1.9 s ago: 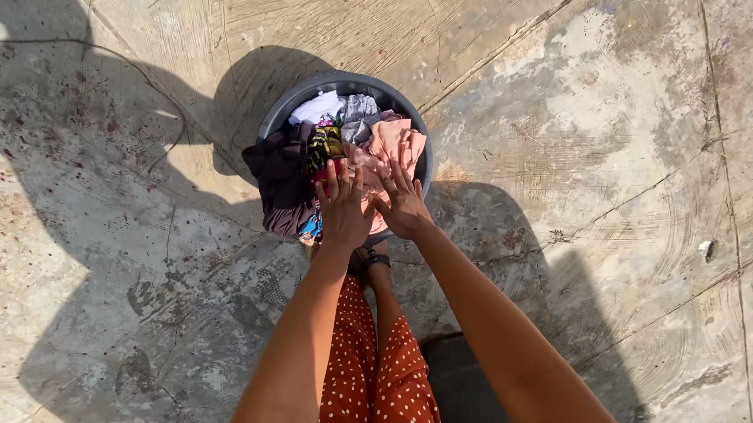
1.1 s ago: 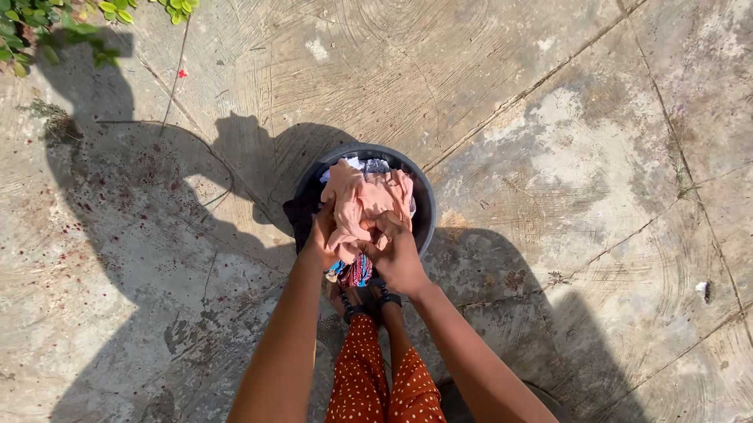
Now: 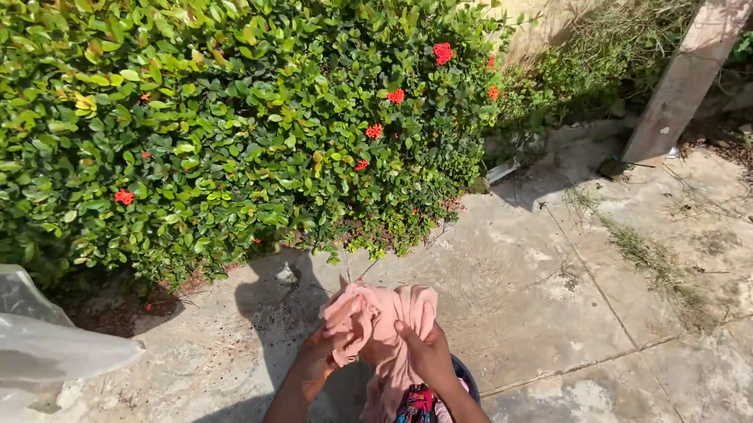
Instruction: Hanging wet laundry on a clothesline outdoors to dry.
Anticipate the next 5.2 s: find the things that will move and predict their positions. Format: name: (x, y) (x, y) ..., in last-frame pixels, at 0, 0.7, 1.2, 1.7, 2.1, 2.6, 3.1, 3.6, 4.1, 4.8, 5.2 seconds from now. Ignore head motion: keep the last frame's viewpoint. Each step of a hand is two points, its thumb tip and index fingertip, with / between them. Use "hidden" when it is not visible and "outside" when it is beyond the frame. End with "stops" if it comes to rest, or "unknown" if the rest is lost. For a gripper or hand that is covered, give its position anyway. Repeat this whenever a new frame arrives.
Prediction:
peach T-shirt: (382, 331) (438, 313) (405, 319) (379, 349) (410, 363) (416, 326) (423, 331) (425, 341) (422, 320) (438, 327) (437, 350)
left hand: (343, 334)/(345, 318) (372, 323)/(377, 270) (363, 296)/(366, 284) (398, 391)/(426, 352) (363, 352)/(409, 366) (419, 274)/(423, 271) (424, 338)/(404, 300) (399, 321)/(460, 349) (421, 300)/(433, 309) (443, 342)/(427, 315) (437, 342)/(418, 331)
right hand: (399, 324)/(402, 323) (414, 320)/(407, 317) (436, 307)/(402, 319) (419, 322)/(366, 338) (425, 354)/(398, 349) (404, 366)/(404, 363) (391, 387)/(416, 375) (452, 340)/(408, 330) (459, 376)/(427, 370) (396, 387)/(405, 379) (413, 371)/(409, 359)

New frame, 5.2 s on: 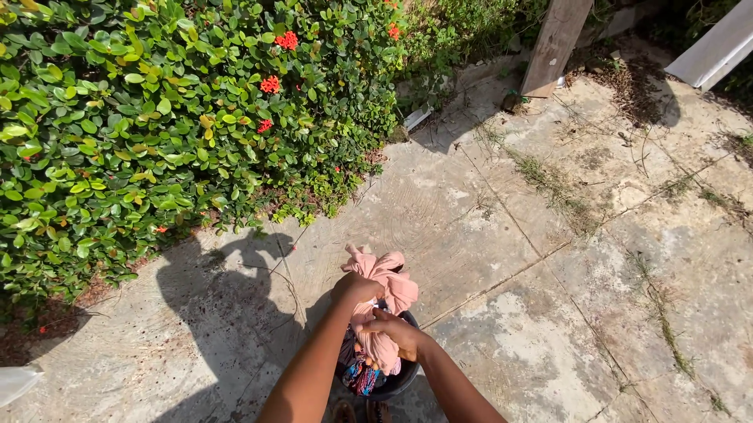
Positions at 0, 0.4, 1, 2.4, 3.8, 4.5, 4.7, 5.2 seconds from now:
peach T-shirt: (382, 300) (377, 344) (360, 314) (384, 312) (378, 287) (325, 286) (326, 290) (314, 312)
left hand: (381, 293)/(362, 287) (351, 282)/(365, 286) (365, 275)/(365, 250) (373, 268)/(376, 244) (360, 276)/(369, 272) (237, 255)/(249, 265) (158, 242)/(183, 239) (124, 290)/(144, 275)
right hand: (361, 326)/(357, 316) (396, 294)/(365, 300) (368, 320)/(351, 326) (408, 299)/(367, 314) (383, 303)/(376, 304) (416, 248)/(415, 253) (448, 209)/(457, 217) (490, 171)/(478, 174)

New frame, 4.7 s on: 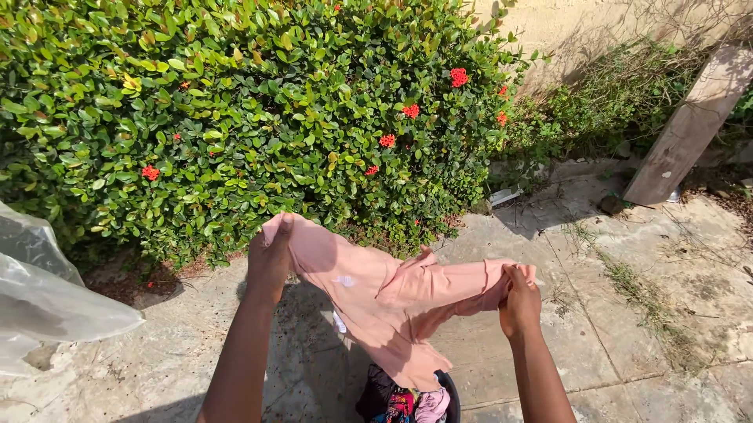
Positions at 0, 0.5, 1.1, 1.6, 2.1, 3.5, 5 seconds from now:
peach T-shirt: (386, 300) (372, 313) (373, 309) (374, 286) (349, 310) outside outside
left hand: (285, 220)/(297, 225) (256, 246)/(266, 242) (270, 285)/(270, 271) (266, 284)/(269, 263) (228, 299)/(214, 302) outside outside
right hand: (510, 266)/(517, 275) (558, 241)/(546, 241) (456, 266)/(454, 253) (462, 241)/(463, 225) (458, 232)/(458, 218) outside outside

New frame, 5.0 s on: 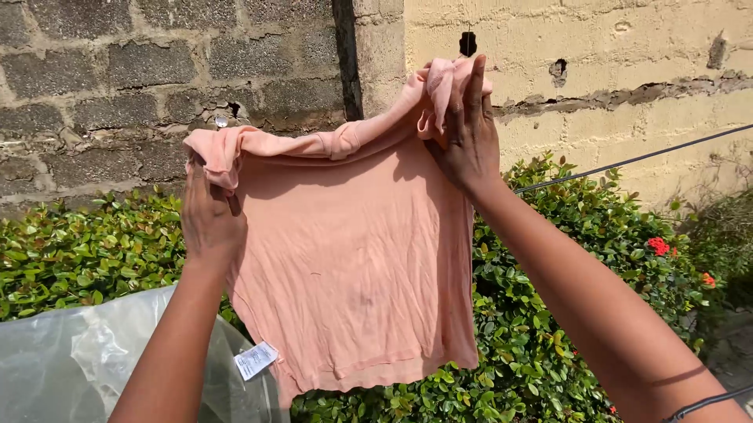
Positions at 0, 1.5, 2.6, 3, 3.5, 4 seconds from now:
peach T-shirt: (353, 247) (360, 315) (397, 315) (396, 314) (399, 324) (400, 338)
left hand: (235, 189)/(204, 157) (242, 281)/(238, 297) (262, 276)/(246, 271) (251, 282)/(217, 280) (287, 315)/(291, 319) (322, 358)/(306, 366)
right hand: (421, 121)/(446, 76) (454, 253)/(464, 255) (517, 216)/(516, 231) (525, 214)/(519, 224) (505, 255)/(510, 281) (486, 306)/(491, 305)

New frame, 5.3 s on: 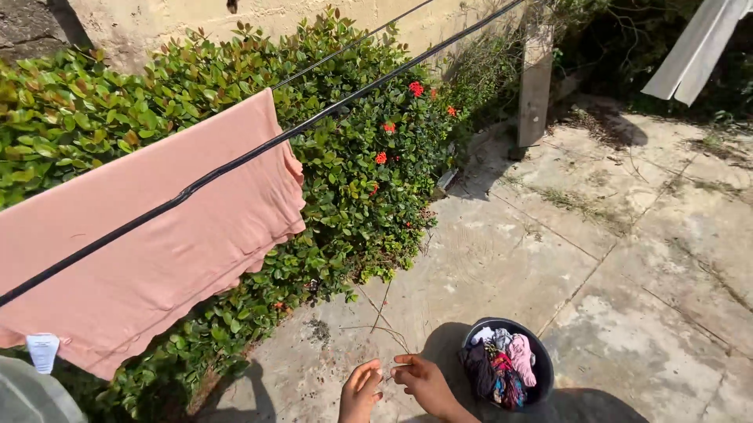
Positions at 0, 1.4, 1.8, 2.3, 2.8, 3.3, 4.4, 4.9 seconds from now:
light pink garment: (521, 357) (521, 357) (521, 357) (521, 357) (481, 344) (464, 277) (511, 212) (542, 194)
left hand: (377, 371)/(374, 360) (469, 350)/(472, 356) (461, 310)/(463, 312) (448, 321)/(449, 321) (448, 326)/(450, 326) (441, 280)/(455, 279) (493, 210)/(465, 215) (508, 191)/(502, 192)
right hand: (399, 368)/(396, 359) (502, 339)/(492, 343) (486, 302)/(478, 307) (480, 307)/(475, 314) (479, 333)/(488, 331) (476, 276)/(472, 278) unknown

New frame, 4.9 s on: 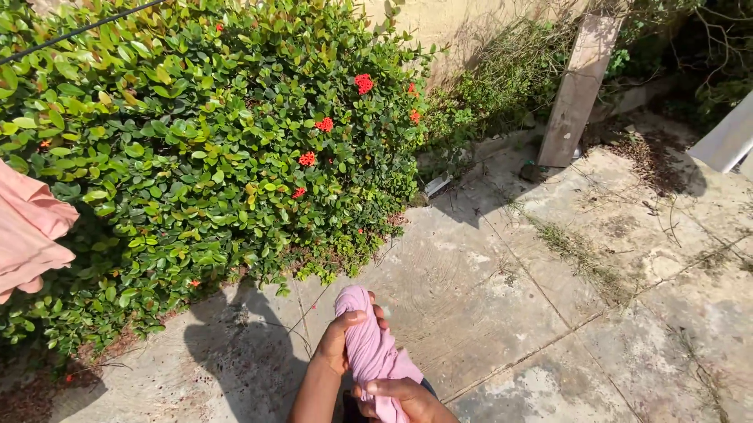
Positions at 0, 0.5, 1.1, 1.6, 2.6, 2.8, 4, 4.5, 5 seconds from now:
light pink garment: (371, 350) (401, 334) (392, 328) (380, 340) (387, 339) (370, 341) (392, 323) (374, 336) (386, 326)
left hand: (358, 315)/(372, 301) (409, 325)/(391, 305) (380, 287)/(390, 281) (380, 313)/(394, 305) (356, 285)/(396, 293) (338, 282)/(363, 269) (397, 298)/(399, 296) (377, 326)/(389, 310) (403, 343)/(375, 321)
right hand: (373, 385)/(352, 372) (376, 366)/(380, 349) (388, 338)/(378, 351) (373, 357)/(365, 364) (382, 356)/(365, 359) (393, 334)/(358, 342) (385, 357)/(391, 343) (382, 354)/(370, 356) (372, 371)/(392, 350)

